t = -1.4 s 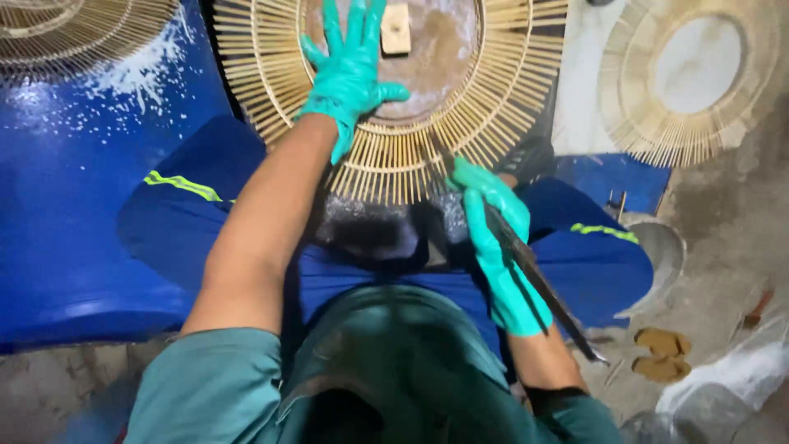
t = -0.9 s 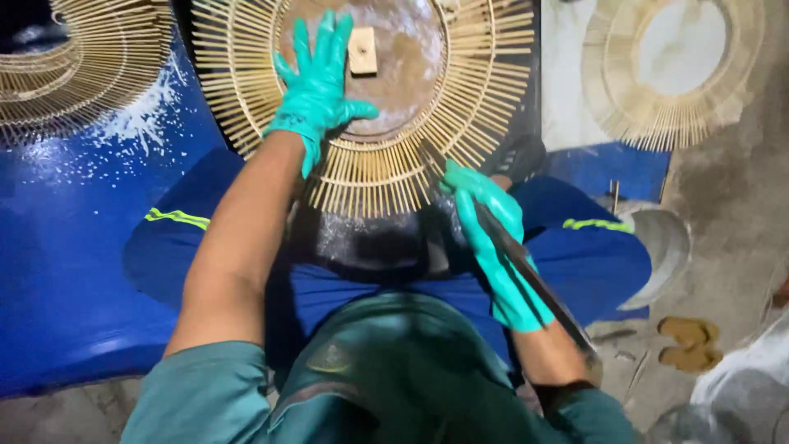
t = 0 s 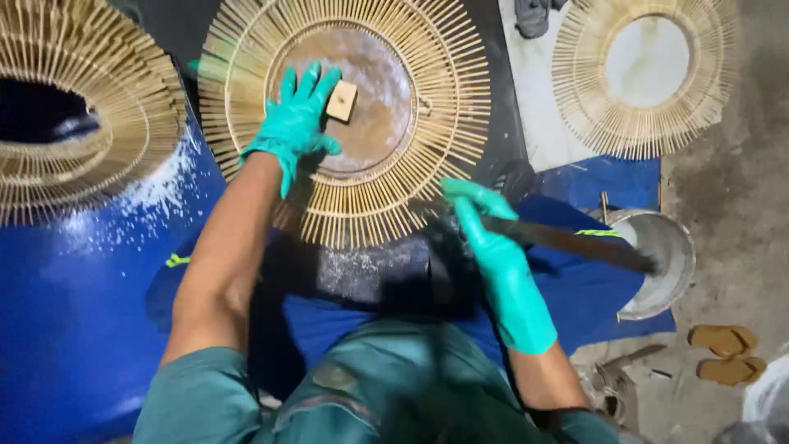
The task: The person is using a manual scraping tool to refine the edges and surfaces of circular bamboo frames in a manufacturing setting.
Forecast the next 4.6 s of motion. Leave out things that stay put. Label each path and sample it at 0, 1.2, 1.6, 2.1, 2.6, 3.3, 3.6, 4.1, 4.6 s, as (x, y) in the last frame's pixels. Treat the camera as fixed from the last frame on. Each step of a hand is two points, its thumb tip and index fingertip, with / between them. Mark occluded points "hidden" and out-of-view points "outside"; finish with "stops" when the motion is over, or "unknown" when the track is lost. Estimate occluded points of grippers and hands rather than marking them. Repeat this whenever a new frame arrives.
round bamboo sunburst frame on a wooden disc: (343, 101) (344, 88) (345, 87) (346, 82) (347, 69) (357, 68) stops
long dark metal scraping blade: (542, 237) (493, 238) (486, 217) (481, 219) (470, 231) (486, 239) (485, 228) (475, 221) (492, 218)
left hand: (333, 160)/(335, 77) (352, 147)/(330, 65) (357, 138)/(329, 58) (375, 134)/(316, 72) (348, 130)/(320, 70) (360, 143)/(332, 69) (368, 141)/(333, 64) (371, 143)/(335, 65) (372, 140)/(329, 56)
right hand: (453, 208)/(448, 188) (491, 204)/(481, 181) (489, 195)/(475, 176) (483, 204)/(470, 184) (475, 209)/(457, 226) (489, 204)/(471, 225) (491, 210)/(472, 229) (485, 208)/(470, 201) (510, 199)/(486, 219)

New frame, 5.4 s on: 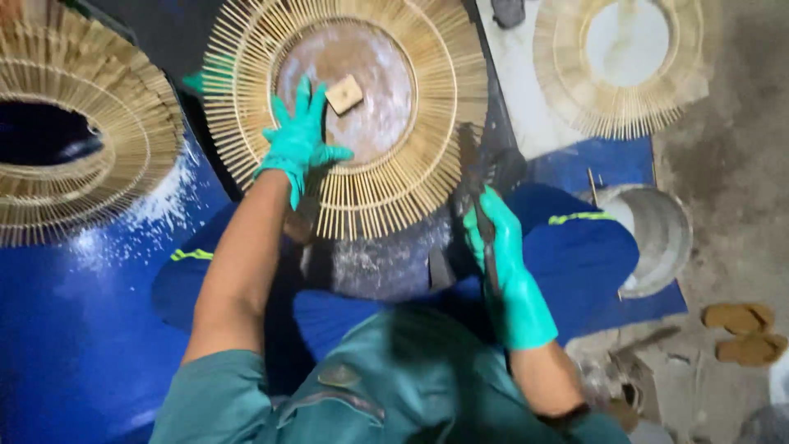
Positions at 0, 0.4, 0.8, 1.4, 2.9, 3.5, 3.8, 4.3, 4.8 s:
round bamboo sunburst frame on a wooden disc: (345, 92) (347, 101) (341, 96) (340, 90) (335, 110) (330, 99) (332, 99) stops
long dark metal scraping blade: (481, 216) (461, 218) (468, 212) (469, 229) (555, 185) (475, 213) (475, 225) (471, 234) (512, 230)
left hand: (348, 153)/(317, 76) (361, 156)/(321, 83) (357, 157)/(322, 84) (373, 143)/(312, 86) (338, 166)/(322, 95) (355, 150)/(307, 84) (351, 149)/(308, 80) (342, 162)/(313, 94) (346, 166)/(316, 98)
right hand: (482, 187)/(471, 203) (462, 210)/(442, 224) (483, 193)/(469, 202) (480, 220)/(461, 241) (535, 199)/(534, 189) (435, 190)/(431, 168) (431, 198)/(427, 181) (435, 211)/(427, 191) (466, 200)/(454, 192)

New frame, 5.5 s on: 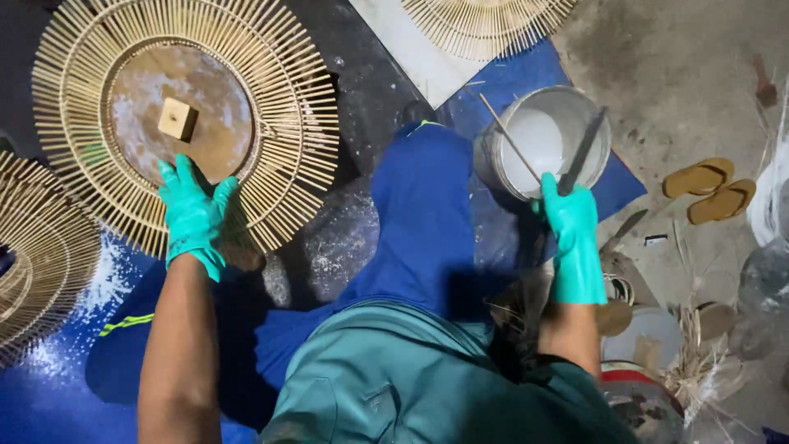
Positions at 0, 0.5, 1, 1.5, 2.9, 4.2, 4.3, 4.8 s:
round bamboo sunburst frame on a wooden disc: (181, 117) (181, 134) (179, 126) (194, 129) (198, 130) (197, 134) (195, 129) (191, 131)
long dark metal scraping blade: (570, 179) (570, 147) (399, 67) (393, 70) (402, 62) (364, 198) (365, 200) (362, 212)
thin flat bamboo stick: (512, 141) (523, 129) (340, 100) (340, 105) (344, 95) (350, 182) (347, 172) (344, 180)
left hand: (237, 185)/(180, 156) (218, 201)/(174, 178) (233, 181)/(168, 142) (227, 201)/(182, 143) (230, 191)/(177, 143) (229, 192)/(168, 136) (228, 192)/(174, 136) (229, 182)/(167, 129)
right hand: (545, 177)/(543, 193) (546, 148)/(543, 161) (377, 82)/(406, 81) (373, 91)/(394, 91) (379, 82)/(399, 80) (348, 197)/(339, 173) (360, 178)/(362, 153) (352, 191)/(349, 174)

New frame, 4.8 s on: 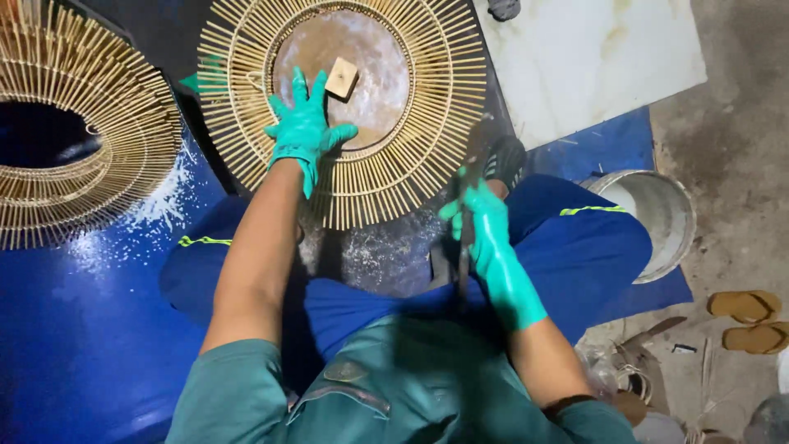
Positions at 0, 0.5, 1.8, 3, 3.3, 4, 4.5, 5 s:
round bamboo sunburst frame on a wooden disc: (341, 79) (345, 82) (347, 94) (342, 82) (342, 77) (348, 86) (342, 86) (337, 88)
long dark metal scraping blade: (470, 207) (522, 165) (538, 127) (526, 161) (572, 69) (541, 94) (531, 93) (574, 156)
thin flat bamboo stick: (464, 173) (484, 129) (487, 126) (496, 146) (490, 87) (480, 107) (475, 102) (443, 130)
left hand: (354, 137)/(320, 70) (355, 139)/(323, 72) (348, 150)/(324, 87) (342, 137)/(326, 79) (364, 134)/(318, 77) (353, 145)/(325, 75) (356, 146)/(319, 78) (356, 133)/(313, 73)
right hand: (470, 184)/(469, 169) (509, 150)/(519, 127) (515, 128)/(556, 107) (518, 140)/(519, 133) (533, 91)/(603, 41) (517, 102)/(550, 69) (509, 98)/(537, 67) (479, 128)/(478, 115)

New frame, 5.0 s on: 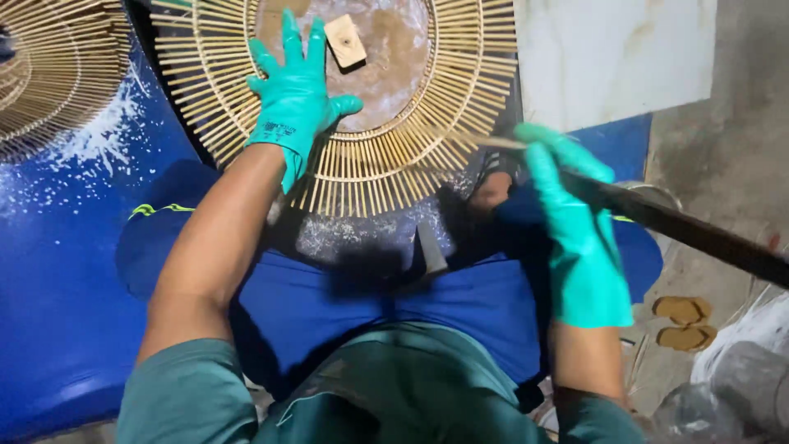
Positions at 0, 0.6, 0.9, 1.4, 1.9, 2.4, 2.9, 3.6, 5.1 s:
round bamboo sunburst frame on a wooden disc: (341, 44) (343, 52) (352, 52) (344, 43) (343, 44) (344, 44) (346, 42) (349, 35) (355, 30)
long dark metal scraping blade: (641, 212) (566, 204) (614, 202) (671, 75) (590, 72) (600, 68) (586, 62) (575, 72) (573, 86)
thin flat bamboo stick: (481, 139) (415, 178) (436, 170) (519, 74) (497, 90) (502, 89) (497, 80) (494, 83) (498, 90)
left hand: (358, 108)/(313, 17) (357, 110)/(324, 15) (354, 111)/(325, 22) (352, 119)/(324, 37) (345, 115)/(328, 28) (332, 112)/(331, 36) (356, 116)/(326, 27) (361, 118)/(323, 26) (361, 116)/(331, 28)
right hand: (529, 150)/(527, 129) (462, 168)/(454, 161) (485, 162)/(475, 152) (570, 86)/(572, 80) (538, 98)/(544, 106) (548, 95)/(556, 101) (539, 87)/(551, 95) (538, 94)/(550, 103) (540, 102)/(551, 113)

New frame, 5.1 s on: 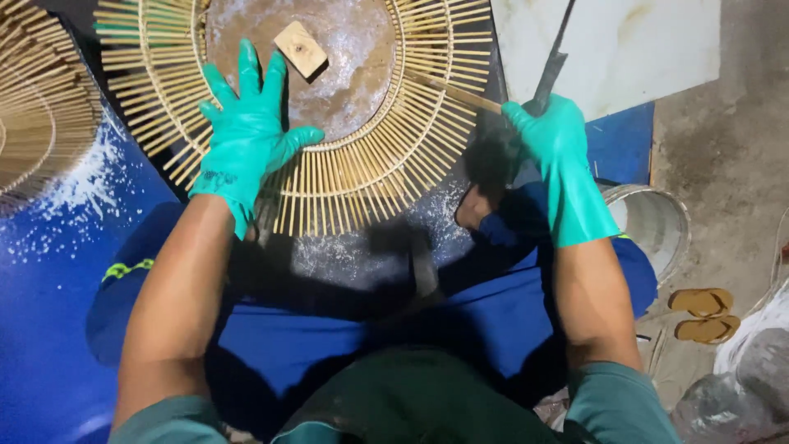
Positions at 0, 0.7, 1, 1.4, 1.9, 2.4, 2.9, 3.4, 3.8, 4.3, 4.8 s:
round bamboo sunburst frame on a wooden disc: (300, 52) (297, 56) (297, 55) (306, 63) (309, 48) (307, 36) (312, 45) (310, 48) (309, 45) (314, 56) (313, 59)
long dark metal scraping blade: (545, 86) (520, 243) (510, 237) (518, 233) (500, 257) (571, 229) (564, 79) (575, 80) (570, 153) (598, 131) (561, 75)
thin flat bamboo stick: (466, 96) (394, 211) (386, 203) (390, 220) (368, 207) (415, 171) (461, 94) (463, 88) (412, 153) (434, 144) (461, 104)
left hand: (319, 140)/(274, 52) (317, 142)/(277, 55) (313, 140)/(281, 53) (313, 134)/(283, 46) (325, 137)/(294, 54) (312, 136)/(290, 63) (326, 138)/(276, 60) (319, 137)/(273, 55) (321, 142)/(273, 58) (314, 145)/(279, 57) (321, 145)/(280, 54)
right hand: (511, 106)/(525, 116) (438, 183)/(432, 166) (428, 193)/(420, 181) (438, 203)/(430, 191) (414, 199)/(407, 186) (455, 185)/(456, 158) (503, 107)/(514, 115) (513, 103)/(514, 112) (466, 131)/(464, 116) (484, 129)/(485, 122) (503, 107)/(508, 113)

